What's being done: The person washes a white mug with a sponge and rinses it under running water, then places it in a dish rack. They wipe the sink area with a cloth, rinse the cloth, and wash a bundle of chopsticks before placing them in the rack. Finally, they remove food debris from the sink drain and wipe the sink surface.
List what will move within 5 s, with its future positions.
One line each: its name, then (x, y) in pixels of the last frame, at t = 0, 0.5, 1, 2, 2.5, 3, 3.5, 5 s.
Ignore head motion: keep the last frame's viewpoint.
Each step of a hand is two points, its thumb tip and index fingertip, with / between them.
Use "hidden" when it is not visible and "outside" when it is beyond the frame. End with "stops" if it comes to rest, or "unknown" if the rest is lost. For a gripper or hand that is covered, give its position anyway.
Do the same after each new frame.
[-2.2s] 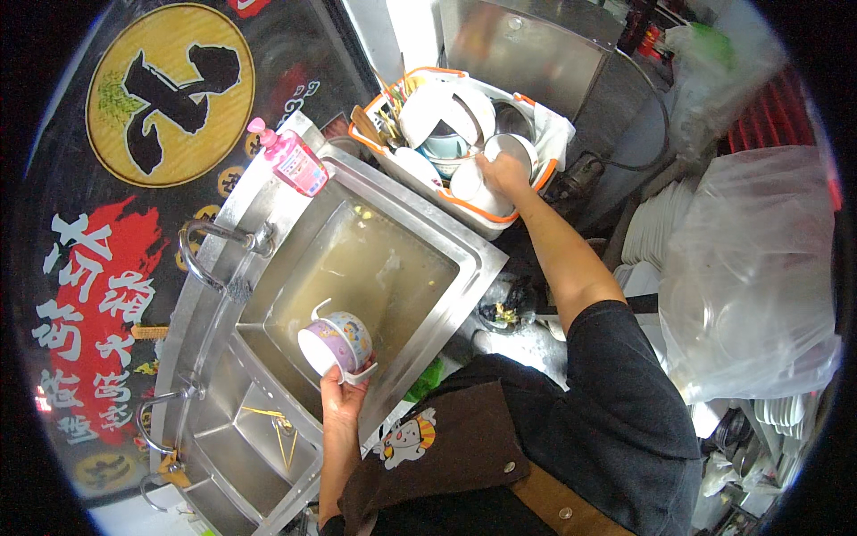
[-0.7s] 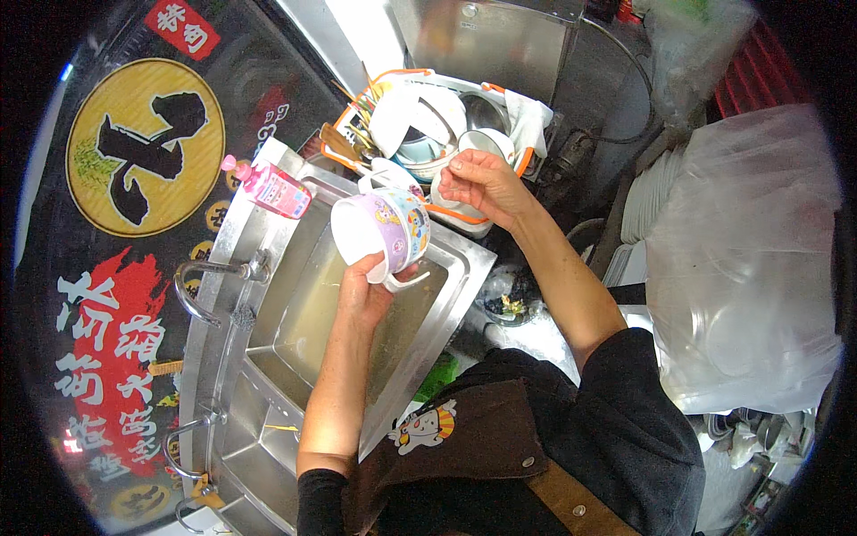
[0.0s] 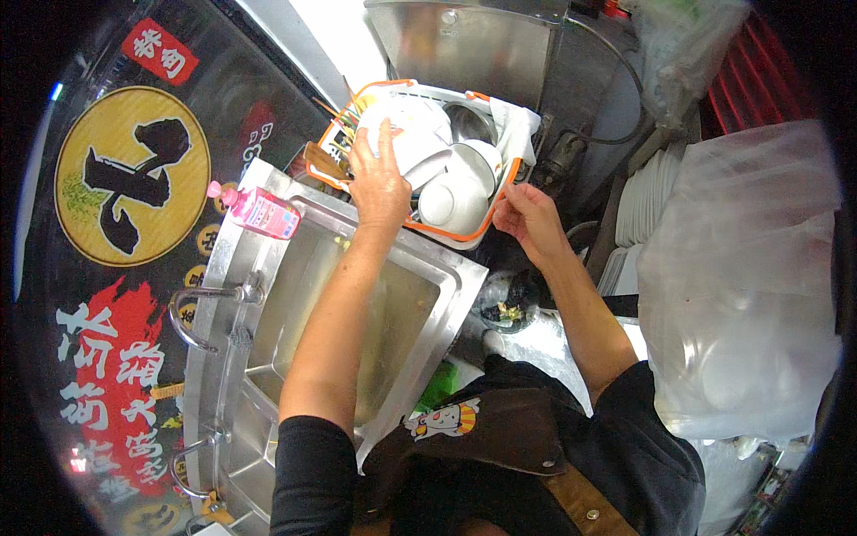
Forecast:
purple and white cartoon mug: (399, 141) (440, 167) (429, 185) stops
white mesh cloth: (514, 129) (514, 129) (514, 129) (514, 129) (514, 129) (510, 127) (516, 134) (511, 165)
left hand: (387, 168)/(384, 122) (444, 183)/(454, 149) (412, 153)/(408, 134) (395, 126)/(408, 100) (445, 113)/(441, 101) (404, 213)/(411, 216) (346, 320)/(353, 322) (477, 195)/(480, 196)
right hand: (511, 185)/(507, 202) (509, 194)/(507, 207) (477, 209)/(483, 215) (469, 222)/(481, 222) (482, 206)/(483, 211) (533, 133)/(524, 139) (548, 126)/(543, 124) (562, 151)/(541, 149)

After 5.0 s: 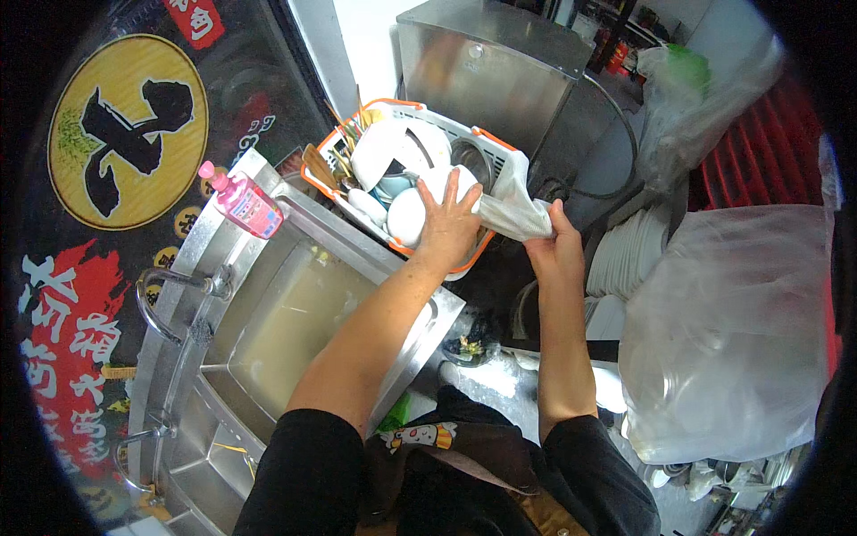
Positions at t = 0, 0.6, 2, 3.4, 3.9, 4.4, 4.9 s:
white mesh cloth: (514, 206) (516, 205) (515, 182) (550, 252) (414, 320) (145, 500) (152, 502)
left hand: (469, 229)/(471, 230) (465, 221)/(469, 218) (474, 230)/(474, 229) (474, 227)/(480, 224) (377, 288)/(374, 280) (178, 505)/(196, 505) (215, 513)/(220, 511)
right hand: (560, 201)/(540, 196) (566, 192)/(551, 189) (491, 211)/(496, 201) (577, 248)/(564, 246) (434, 335)/(416, 319) unknown

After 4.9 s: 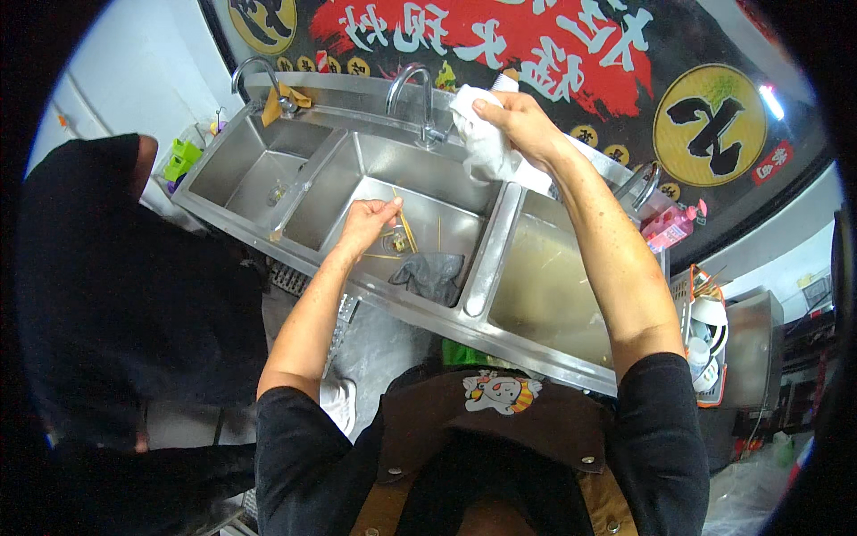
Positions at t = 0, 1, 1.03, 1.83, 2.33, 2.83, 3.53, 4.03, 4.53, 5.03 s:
white mesh cloth: (490, 137) (543, 179) (541, 177) (471, 184) (542, 183) (559, 167) (550, 185) (670, 253) (702, 328) (729, 326)
left hand: (403, 211)/(400, 215) (557, 121)/(557, 123) (554, 119)/(554, 120) (417, 112)/(417, 102) (467, 133)/(467, 123) (461, 122)/(449, 101) (494, 143)/(489, 128) (572, 101)/(563, 94) (685, 229)/(686, 224) (721, 198)/(721, 196)
right hand: (478, 104)/(472, 115) (636, 181)/(636, 178) (634, 180)/(632, 181) (575, 177)/(576, 180) (669, 152)/(683, 146) (677, 153)/(687, 150) (707, 176)/(716, 176) (737, 290)/(743, 289) (764, 396)/(754, 408) (762, 387)/(757, 386)

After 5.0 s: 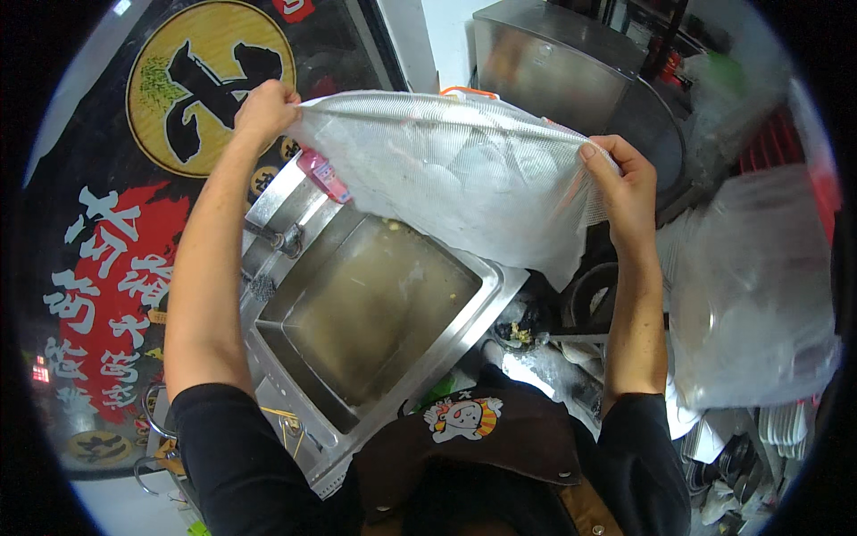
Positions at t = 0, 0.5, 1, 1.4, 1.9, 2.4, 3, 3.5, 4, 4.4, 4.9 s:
white mesh cloth: (455, 174) (499, 155) (505, 166) (501, 174) (497, 178) (496, 177) (491, 178) (496, 175) (484, 168) stops
left hand: (293, 113)/(294, 108) (404, 68)/(404, 63) (448, 75)/(442, 75) (467, 95)/(458, 84) (469, 111)/(456, 95) (466, 99)/(455, 89) (407, 126)/(400, 115) (431, 144)/(421, 126) (433, 198)/(423, 180) (456, 284)/(449, 270) (377, 389)/(372, 379)
right hand: (587, 149)/(581, 153) (598, 124)/(598, 128) (598, 135)/(600, 139) (606, 149)/(614, 146) (550, 150)/(555, 141) (529, 139)/(528, 132) (525, 141)/(525, 134) (527, 140)/(527, 133) (532, 135)/(529, 127) (498, 131)/(497, 118) (385, 393)/(376, 390)

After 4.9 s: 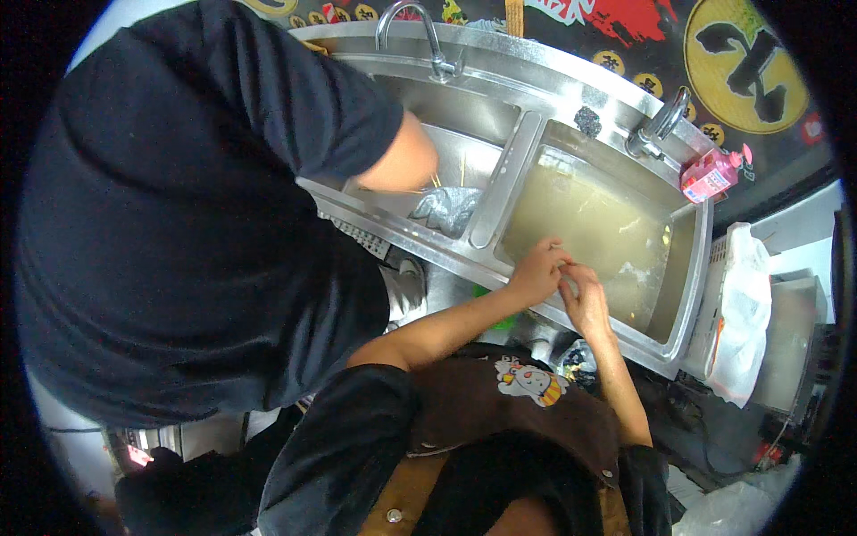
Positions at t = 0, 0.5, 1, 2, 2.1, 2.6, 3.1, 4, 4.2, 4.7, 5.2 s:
grey dishcloth: (447, 209) (447, 209) (447, 209) (447, 209) (447, 209) (447, 209) (447, 209) (427, 170) (454, 175) (500, 212) (533, 121)
left hand: (557, 269)/(566, 260) (470, 276)/(479, 264) (403, 333)/(405, 321) (331, 362)/(332, 354) (330, 365)/(332, 358) (309, 294)/(311, 286) (331, 192)/(333, 185) (334, 191)/(331, 194) (335, 190)/(331, 195) (336, 193)/(333, 196) (331, 199)/(330, 200)
right hand: (567, 280)/(566, 270) (518, 287)/(516, 283) (506, 276)/(507, 273) (448, 274)/(457, 242) (431, 270)/(436, 236) (335, 226)/(337, 195) (349, 196)/(352, 189) (443, 176)/(450, 179) (460, 171)/(470, 175) (487, 222)/(524, 214) (524, 129)/(547, 110)

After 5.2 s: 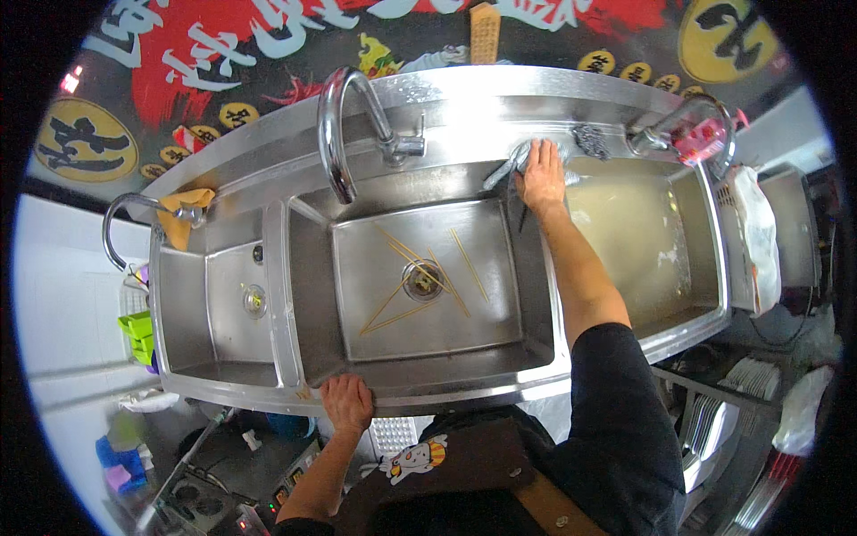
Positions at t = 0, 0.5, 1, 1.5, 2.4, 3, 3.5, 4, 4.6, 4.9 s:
grey dishcloth: (528, 162) (436, 180) (550, 246) (557, 336) (574, 346) (595, 349) (695, 317) (723, 302) (669, 330) (556, 353)
left hand: (362, 384)/(360, 385) (359, 385)/(357, 384) (357, 378)/(354, 380) (362, 371)/(357, 373) (353, 367)/(348, 368) (347, 371)/(345, 370) (340, 369)/(338, 371) (329, 370)/(326, 376) (354, 364)/(348, 366) (364, 366)/(360, 369)
right hand: (519, 174)/(537, 141) (430, 183)/(416, 170) (554, 267)/(560, 247) (557, 357)/(580, 344) (591, 357)/(600, 341) (574, 376)/(589, 360) (673, 328)/(689, 318) (713, 304)/(727, 302) (645, 343)/(660, 332) (537, 382)/(544, 365)

